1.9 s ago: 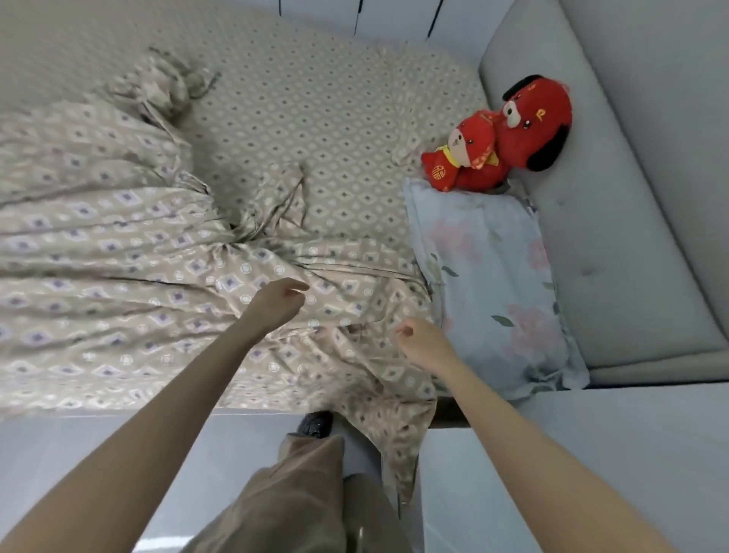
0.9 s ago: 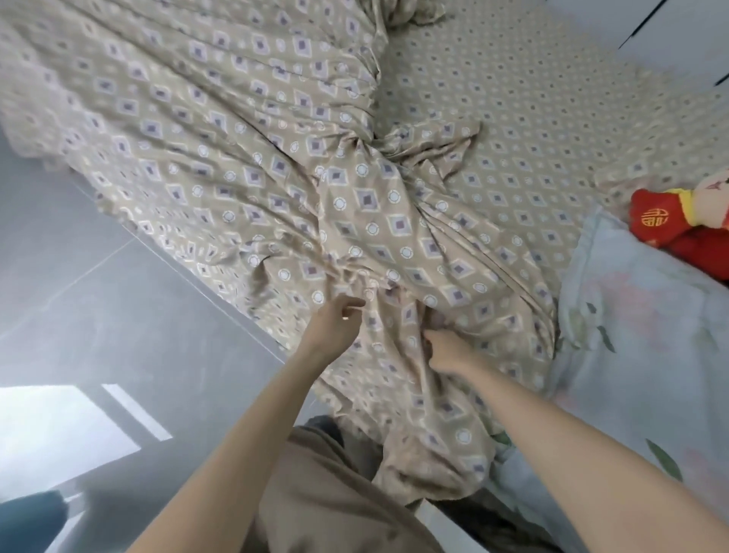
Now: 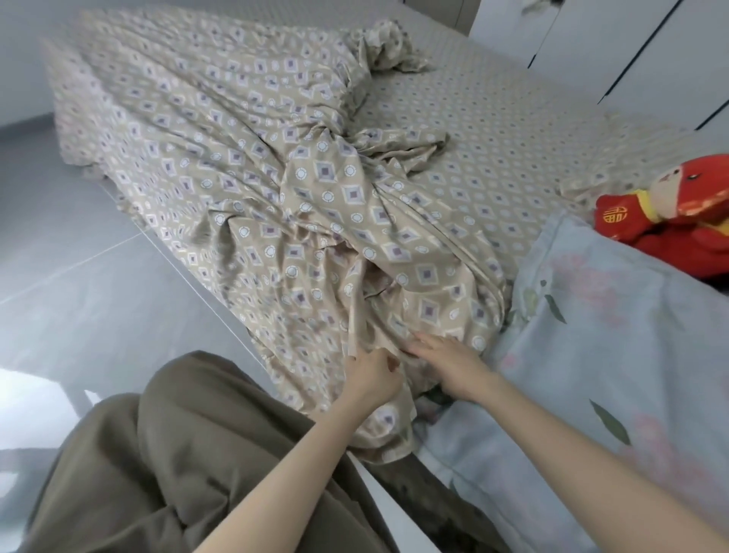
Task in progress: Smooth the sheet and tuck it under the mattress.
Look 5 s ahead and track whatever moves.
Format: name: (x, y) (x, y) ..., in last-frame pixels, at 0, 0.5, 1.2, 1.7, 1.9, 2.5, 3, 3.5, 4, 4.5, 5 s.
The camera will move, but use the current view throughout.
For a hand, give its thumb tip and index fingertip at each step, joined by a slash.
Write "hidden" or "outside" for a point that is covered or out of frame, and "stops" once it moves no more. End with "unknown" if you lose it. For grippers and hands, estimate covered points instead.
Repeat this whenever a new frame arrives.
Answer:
loose beige diamond-patterned sheet: (256, 177) (257, 178) (260, 175) (271, 182) (270, 181) (266, 184) (266, 182) (269, 185) (269, 185) (264, 181) (271, 181)
left hand: (390, 367)/(396, 359) (440, 412)/(378, 343) (391, 394)/(397, 381) (426, 438)/(413, 387) (431, 453)/(429, 414) (388, 426)/(392, 414) (377, 426)/(390, 395) (413, 459)/(413, 411) (417, 462)/(441, 428) (387, 415)/(408, 387) (379, 358)/(388, 334)
right hand: (444, 366)/(402, 340) (453, 304)/(439, 308) (448, 370)/(432, 367) (472, 346)/(457, 336) (478, 349)/(468, 346) (459, 395)/(440, 384) (450, 374)/(445, 370) (450, 400)/(448, 371) (460, 401)/(464, 393) (453, 365)/(462, 327) (456, 301)/(454, 288)

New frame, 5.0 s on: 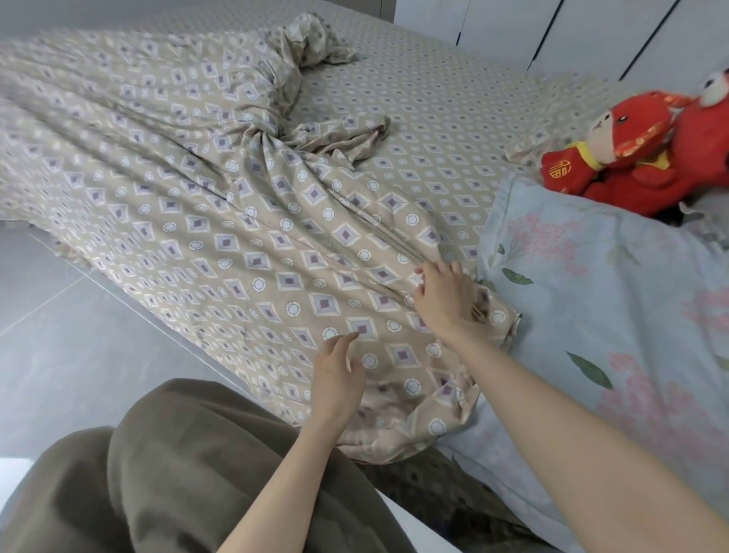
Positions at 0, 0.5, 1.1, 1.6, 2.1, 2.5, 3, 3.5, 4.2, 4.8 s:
loose beige diamond-patterned sheet: (211, 194) (234, 198) (239, 188) (253, 191) (265, 190) (270, 194) (276, 195) (293, 191) (287, 194) (275, 193)
left hand: (352, 355)/(357, 328) (368, 335)/(375, 314) (382, 328)/(384, 298) (399, 344)/(395, 284) (408, 347)/(398, 277) (416, 348)/(402, 277) (433, 358)/(414, 288) (446, 360)/(428, 290) (430, 359)/(451, 306) (453, 352)/(435, 375)
right hand: (420, 281)/(416, 268) (378, 269)/(421, 242) (436, 226)/(435, 222) (410, 245)/(439, 253) (424, 237)/(450, 245) (444, 230)/(462, 253) (463, 236)/(480, 266) (484, 253)/(503, 248) (498, 260)/(511, 249) (502, 279)/(530, 276)

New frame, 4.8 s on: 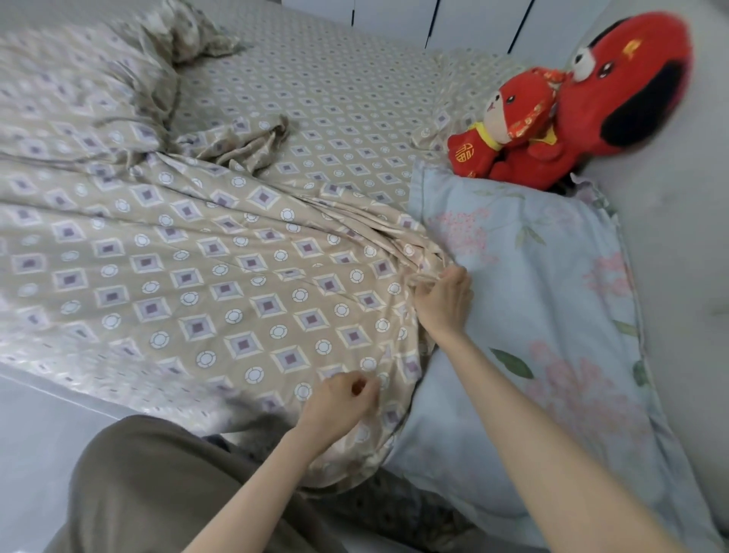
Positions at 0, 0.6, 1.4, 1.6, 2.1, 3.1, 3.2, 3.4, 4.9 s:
loose beige diamond-patterned sheet: (148, 234) (96, 268) (56, 289) (66, 286) (70, 282) (83, 268) (81, 271) (78, 278) (112, 269)
left hand: (381, 376)/(368, 403) (332, 436)/(335, 425) (323, 428)/(328, 433) (332, 421)/(339, 422) (334, 496)/(317, 454) (259, 428)/(241, 401) (268, 433)/(249, 406) (266, 422)/(243, 403) (223, 434)/(231, 425)
right hand: (422, 282)/(447, 273) (381, 351)/(385, 352) (372, 320)/(361, 324) (380, 310)/(370, 312) (374, 323)/(374, 326) (334, 355)/(338, 382) (332, 396)/(337, 420) (334, 444)/(345, 453) (342, 456)/(345, 455)

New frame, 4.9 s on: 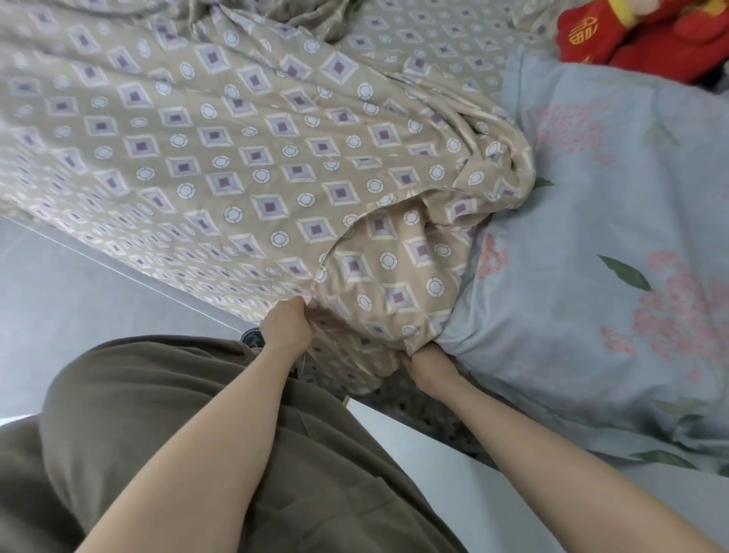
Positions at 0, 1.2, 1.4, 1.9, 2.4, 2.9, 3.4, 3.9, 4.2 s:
loose beige diamond-patterned sheet: (188, 131) (196, 120) (193, 120) (199, 126) (195, 124) (198, 126) (205, 142) (210, 142) (193, 131)
left hand: (293, 315)/(299, 310) (373, 227)/(367, 214) (361, 202)/(364, 202) (369, 207)/(361, 209) (352, 188)/(346, 196) (423, 139)/(423, 147) (399, 124)/(396, 140) (397, 130)/(376, 135) (373, 164)/(358, 194)
right hand: (404, 353)/(405, 354) (496, 152)/(490, 168) (486, 111)/(485, 115) (484, 164)/(510, 162) (498, 166)/(498, 182) (478, 155)/(483, 178) (499, 152)/(490, 171) (495, 150)/(499, 168) (485, 192)/(481, 213)

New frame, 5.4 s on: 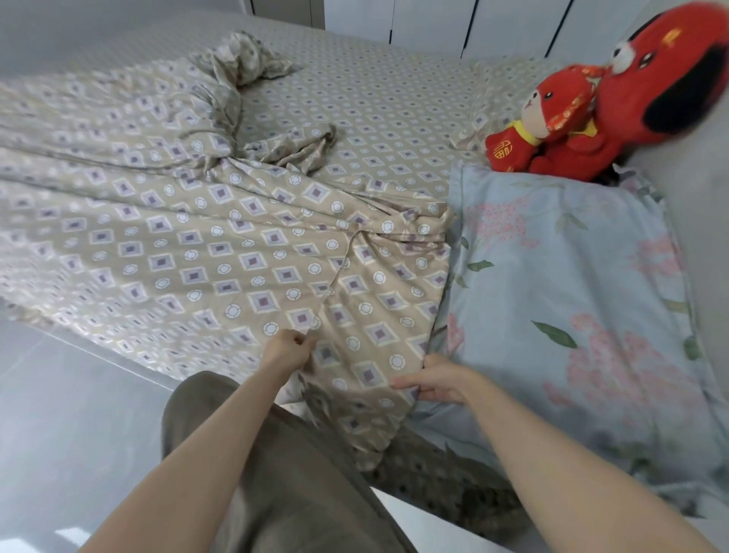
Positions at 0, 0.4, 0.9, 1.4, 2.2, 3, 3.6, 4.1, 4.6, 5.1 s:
loose beige diamond-patterned sheet: (188, 222) (183, 229) (185, 233) (109, 141) stops
left hand: (314, 333)/(307, 355) (315, 345)/(309, 366) (301, 350)/(296, 363) (291, 334)/(288, 331) (45, 183)/(68, 185) unknown
right hand: (386, 386)/(394, 371) (395, 401)/(404, 383) (398, 401)/(417, 398) (392, 364)/(419, 364) (160, 191)/(164, 200) unknown

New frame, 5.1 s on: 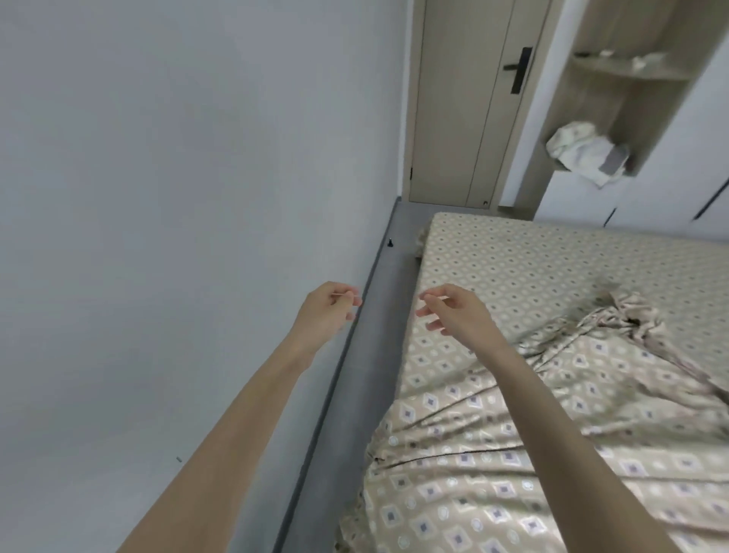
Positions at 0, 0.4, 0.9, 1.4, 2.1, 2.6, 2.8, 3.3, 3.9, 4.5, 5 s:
loose beige diamond-patterned sheet: (581, 433) (581, 433) (581, 433) (581, 433) (581, 433) (581, 433) (581, 433) (618, 416) (577, 364) (568, 343) (566, 305)
left hand: (345, 291)/(358, 289) (454, 262)/(461, 266) (518, 239)/(524, 246) (528, 241)/(534, 248) (546, 226)/(548, 232) (547, 263)/(549, 269) (542, 277)/(545, 282) (546, 278)/(548, 283) (546, 268)/(531, 277) (546, 239)/(548, 242) (544, 197)/(544, 194)
right hand: (430, 297)/(422, 300) (514, 294)/(507, 296) (560, 283)/(555, 285) (553, 289)/(549, 292) (535, 277)/(530, 280) (534, 312)/(535, 317) (533, 321)/(533, 327) (537, 315)/(542, 322) (514, 276)/(522, 264) (512, 270)/(508, 259) (505, 245)/(503, 241)

